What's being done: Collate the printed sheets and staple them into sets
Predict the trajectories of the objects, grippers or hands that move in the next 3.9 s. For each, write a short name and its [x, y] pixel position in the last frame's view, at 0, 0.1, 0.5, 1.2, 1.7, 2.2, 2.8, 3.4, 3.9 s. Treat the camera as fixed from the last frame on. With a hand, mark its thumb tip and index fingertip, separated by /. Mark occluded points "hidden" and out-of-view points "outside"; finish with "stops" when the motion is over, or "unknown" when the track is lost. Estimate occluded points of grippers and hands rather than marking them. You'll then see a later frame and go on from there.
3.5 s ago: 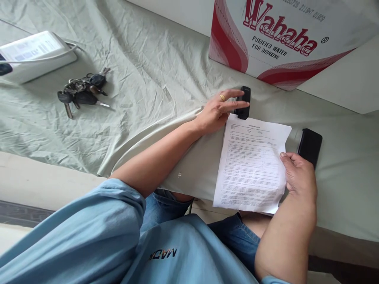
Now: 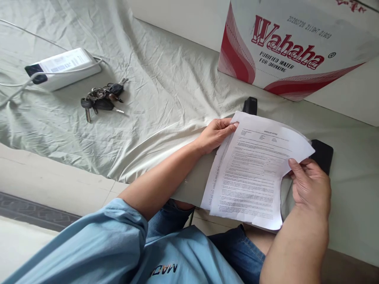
stack of printed white sheets: [253, 170] [253, 169] [253, 169] [251, 169] [250, 169] [247, 167] [251, 139] [307, 124] [307, 145]
left hand: [247, 124]/[243, 133] [244, 119]/[243, 133] [241, 116]/[245, 129] [242, 115]/[241, 126] [243, 117]/[239, 125] [242, 115]/[237, 125] [226, 102]/[223, 109] [228, 115]/[225, 105] unknown
right hand: [288, 158]/[295, 161] [287, 157]/[296, 161] [285, 155]/[295, 160] [282, 157]/[288, 158] [281, 156]/[289, 157] [279, 156]/[283, 157] [286, 163]/[283, 154] [317, 171]/[342, 163] [294, 174]/[318, 159]

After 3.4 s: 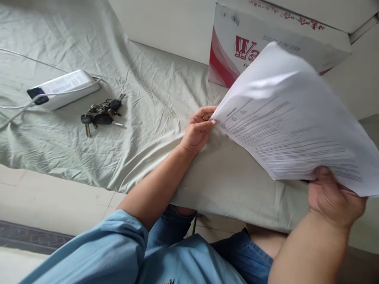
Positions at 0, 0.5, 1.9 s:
stack of printed white sheets: [290, 122] [295, 142] [269, 170]
right hand: [305, 164]/[326, 155] [286, 169]/[306, 153] [293, 164]/[291, 163]

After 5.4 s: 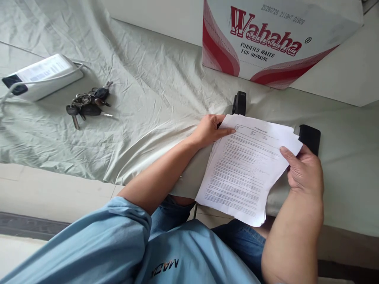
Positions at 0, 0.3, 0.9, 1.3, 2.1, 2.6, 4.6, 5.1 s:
stack of printed white sheets: [244, 168] [251, 164] [248, 163] [247, 162] [244, 165] [246, 163] [296, 139] [294, 135]
right hand: [278, 146]/[283, 144] [290, 145]/[294, 144] [288, 143]/[288, 147] unknown

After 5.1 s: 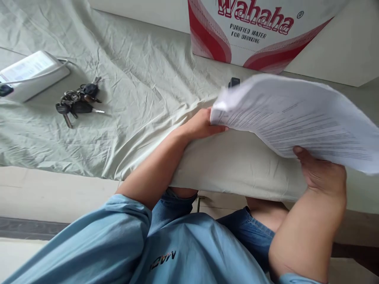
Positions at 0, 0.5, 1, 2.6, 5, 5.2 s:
stack of printed white sheets: [290, 118] [266, 126] [257, 161] [253, 159] [249, 159] [247, 170]
left hand: [226, 129]/[224, 123] [229, 107]/[219, 119] [238, 133]/[229, 135] [241, 128]/[229, 134] [218, 120]/[234, 104] [215, 117]/[229, 98]
right hand: [287, 147]/[306, 131] [294, 149]/[296, 143] [276, 152]/[277, 145] [280, 135]/[282, 136] [266, 130]/[269, 133] [266, 146]/[272, 143]

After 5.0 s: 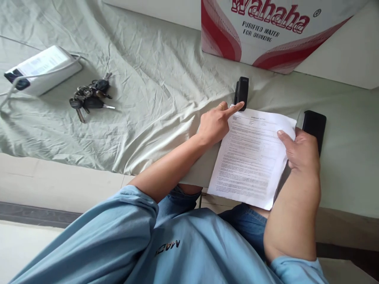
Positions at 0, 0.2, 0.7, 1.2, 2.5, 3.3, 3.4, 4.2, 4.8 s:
stack of printed white sheets: [253, 158] [251, 168] [259, 148] [259, 134] [258, 131] [256, 130] [257, 130] [252, 121] [289, 93]
left hand: [224, 118]/[241, 102] [222, 115]/[236, 96] [251, 118]/[223, 126] [232, 96]/[230, 111] [235, 95]/[237, 104] [231, 90]/[236, 100] [233, 92]/[235, 100] [227, 88]/[231, 94] [222, 97]/[219, 89]
right hand: [273, 129]/[275, 133] [272, 146]/[278, 143] [289, 128]/[297, 129] [292, 126]/[296, 128] unknown

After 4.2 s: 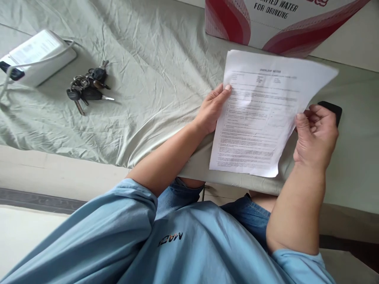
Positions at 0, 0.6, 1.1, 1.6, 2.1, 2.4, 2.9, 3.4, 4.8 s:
stack of printed white sheets: [259, 114] [305, 81] [307, 88] [328, 75] [285, 127] [281, 124] [278, 121] [278, 123] [272, 128]
left hand: [234, 77]/[238, 84] [228, 87]/[224, 78] [231, 98]/[228, 96] [244, 85]/[229, 95] [249, 92]/[229, 107] [251, 85]/[232, 107] [256, 116]/[228, 116] [257, 98]/[234, 114] [253, 95]/[228, 107]

